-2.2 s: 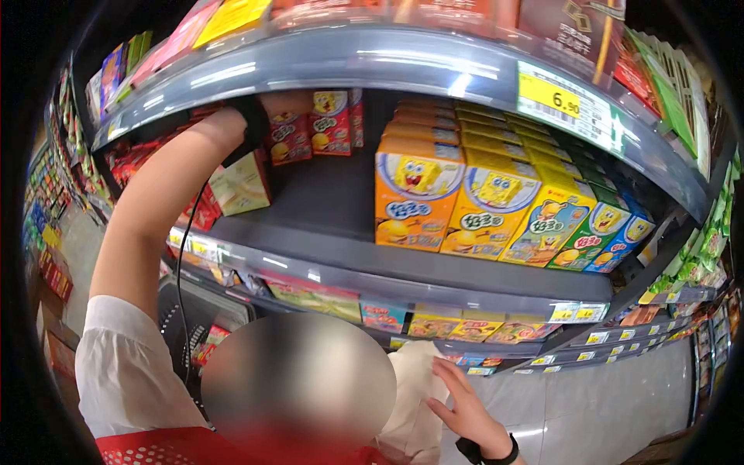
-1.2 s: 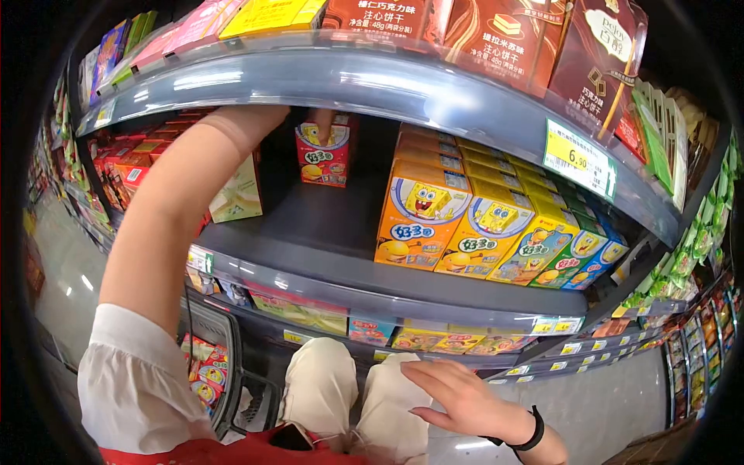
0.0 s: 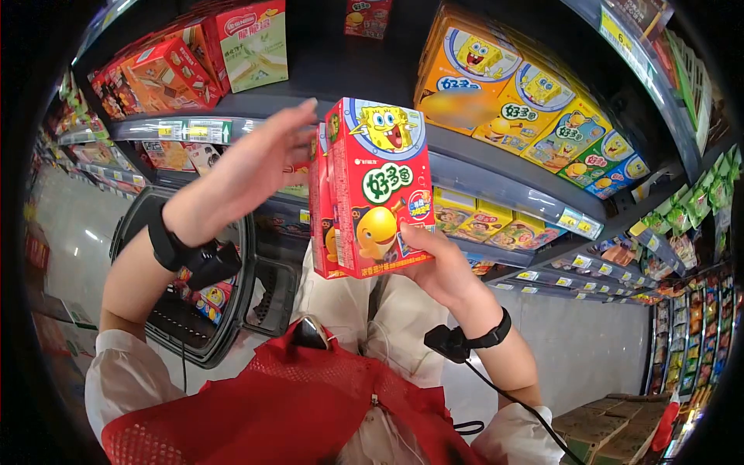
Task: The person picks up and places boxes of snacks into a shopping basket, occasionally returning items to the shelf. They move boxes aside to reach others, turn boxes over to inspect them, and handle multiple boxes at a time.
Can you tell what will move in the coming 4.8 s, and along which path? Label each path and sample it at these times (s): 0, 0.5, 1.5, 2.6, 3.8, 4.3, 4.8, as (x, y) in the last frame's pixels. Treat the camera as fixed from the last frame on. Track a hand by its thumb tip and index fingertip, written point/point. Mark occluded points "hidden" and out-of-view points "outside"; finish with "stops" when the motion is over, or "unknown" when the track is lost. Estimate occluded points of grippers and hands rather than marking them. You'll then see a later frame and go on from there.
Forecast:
pair of red SpongeBob snack boxes: (374, 189) (374, 183) (368, 24) (390, 19) (390, 25) (396, 27) (398, 24)
left hand: (313, 104)/(331, 123) (303, 145)/(302, 129) (355, 20)/(358, 8) outside/(380, 1) outside/(396, 2) (424, 18)/outside (405, 17)/outside
right hand: (402, 223)/(380, 208) (411, 226)/(393, 200) (488, 288)/(517, 210) (494, 296)/(510, 228) (488, 293)/(503, 228) (491, 299)/(501, 231) (479, 301)/(487, 235)

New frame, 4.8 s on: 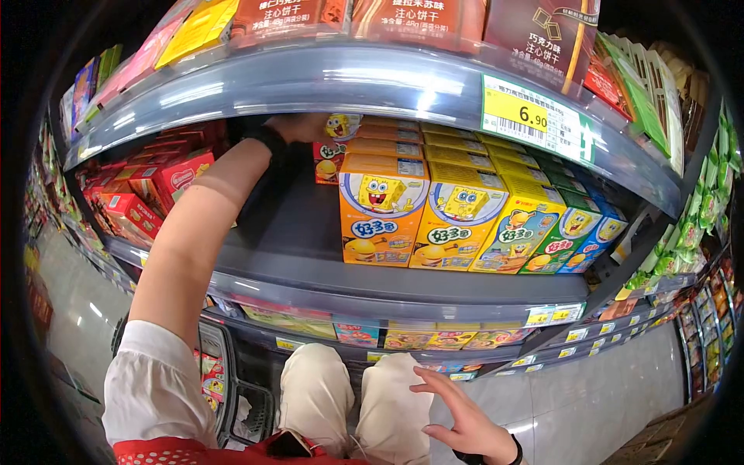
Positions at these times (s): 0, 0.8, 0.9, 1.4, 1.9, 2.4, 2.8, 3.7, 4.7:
pair of red SpongeBob snack boxes: hidden (185, 389) (185, 389) (226, 383) (221, 390) (153, 380) (302, 314) (306, 318) (322, 167)
left hand: (330, 144)/(342, 93) (160, 306)/(167, 320) (163, 331)/(174, 342) (233, 395)/(214, 378) (219, 397)/(215, 385) (158, 400)/(161, 360) (221, 384)/(161, 341) (293, 341)/(248, 250) (323, 178)/(318, 159)
right hand: (423, 431)/(422, 374) (229, 410)/(208, 376) (219, 394)/(203, 369) (225, 381)/(222, 367) (230, 385)/(224, 366) (203, 404)/(171, 344) (321, 397)/(356, 322) (315, 350)/(354, 286) (350, 394)/(369, 319)

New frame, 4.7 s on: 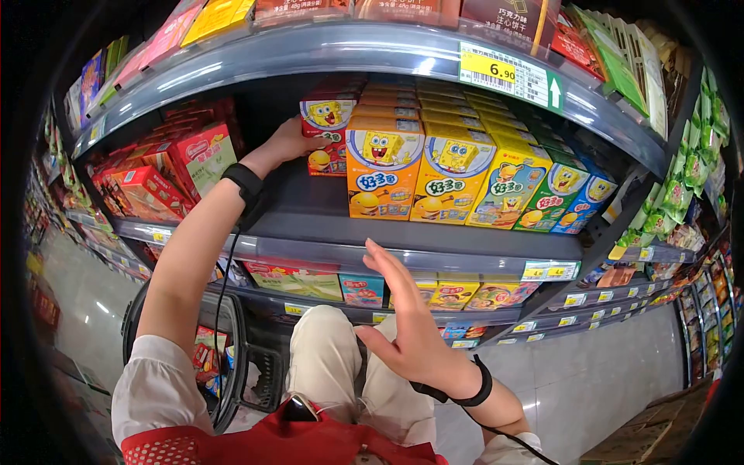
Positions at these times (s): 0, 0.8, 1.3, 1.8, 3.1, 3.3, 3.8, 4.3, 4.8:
pair of red SpongeBob snack boxes: (328, 134) (343, 134) stops
pair of red SpongeBob snack boxes: (197, 357) (197, 357) (197, 357) (200, 357) (270, 181) (286, 165) (315, 162) (315, 162) (313, 168)
left hand: (329, 144)/(323, 128) (254, 172)/(260, 165) (162, 328)/(168, 329) (193, 357)/(202, 358) (275, 232)/(249, 163) (291, 185)/(268, 135) (312, 199)/(305, 169) (296, 198)/(285, 158) (174, 324)/(179, 320)
right hand: (356, 328)/(374, 250) (298, 350)/(289, 286) (218, 340)/(216, 325) (222, 337)/(228, 328) (287, 239)/(307, 172) (302, 234)/(326, 175) (330, 265)/(349, 200) (322, 256)/(333, 196) (247, 318)/(220, 288)

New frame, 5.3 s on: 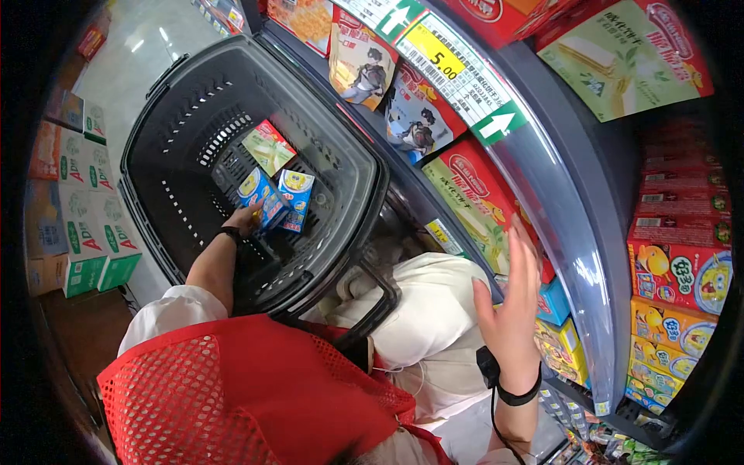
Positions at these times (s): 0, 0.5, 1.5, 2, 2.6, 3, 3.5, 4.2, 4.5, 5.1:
blue SpongeBob snack box: (294, 199) (297, 194) (294, 200) (308, 310) outside (664, 418) (686, 374) hidden hidden (693, 378)
blue SpongeBob snack box: (263, 195) (272, 207) (295, 186) (322, 446) outside outside (551, 446) (537, 369) (536, 370) (578, 440)
left hand: (261, 203)/(259, 205) (271, 214)/(271, 208) (295, 167)/(303, 174) (198, 261)/(249, 216) (580, 451)/(584, 428) (517, 443)/(524, 425) (531, 416)/(537, 398) (507, 364)/(498, 321) (506, 368)/(502, 328) (536, 407)/(542, 373)
right hand: (475, 282)/(512, 228) (470, 287)/(508, 230) (517, 408)/(572, 385) (454, 446)/(509, 433) outside (668, 436)/(666, 428) (679, 388)/(681, 394) unknown

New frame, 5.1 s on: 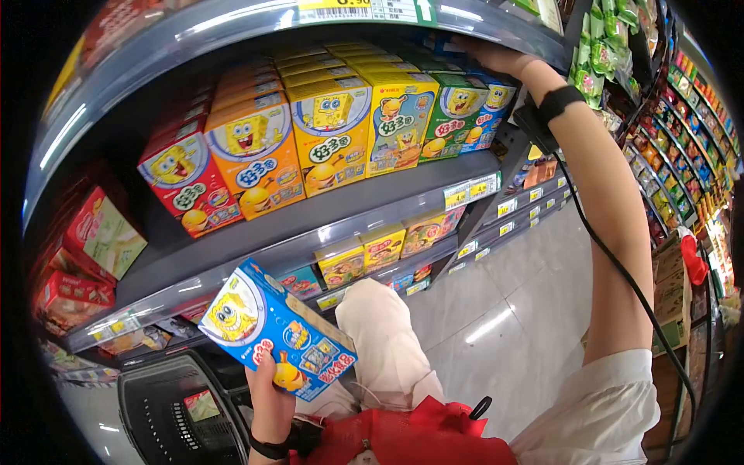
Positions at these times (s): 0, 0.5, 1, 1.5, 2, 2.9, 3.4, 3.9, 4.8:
blue SpongeBob snack box: (442, 44) (457, 48) (457, 48) (457, 48) hidden hidden hidden hidden hidden
blue SpongeBob snack box: (279, 330) (286, 350) (285, 305) (436, 92) (448, 44) (431, 41) (423, 42) (411, 38) hidden
left hand: (261, 352)/(264, 329) (267, 366)/(273, 346) (250, 325)/(276, 298) (294, 307)/(314, 240) (300, 360)/(318, 301) (307, 314)/(320, 290) (300, 312)/(315, 295) (298, 317)/(313, 306) (291, 323)/(307, 311)
right hand: (450, 42)/(457, 26) (444, 142)/(457, 129) (382, 260)/(384, 205) (444, 151)/(508, 94) (446, 39)/(463, 15) (444, 38)/(444, 14) (444, 40)/(440, 18) (426, 34)/(422, 15) (419, 42)/(417, 27)

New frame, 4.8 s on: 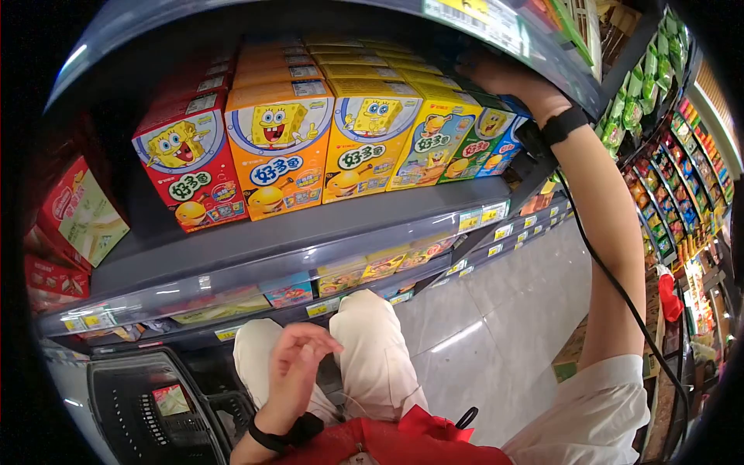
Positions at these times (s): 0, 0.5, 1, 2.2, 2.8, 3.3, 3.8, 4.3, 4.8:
black plastic shopping basket: (153, 409) (153, 409) (155, 403) (129, 413) (134, 431) (127, 431) (130, 448) (141, 462) (130, 452)
left hand: (305, 347)/(318, 332) (146, 430)/(144, 416) outside/(210, 455) outside outside/(157, 464) outside outside unknown
right hand: (462, 58)/(461, 42) (522, 182)/(510, 142) (330, 352)/(315, 344) (218, 295)/(181, 272) (241, 271)/(209, 251) (252, 267)/(214, 246) (229, 272)/(190, 255) stops

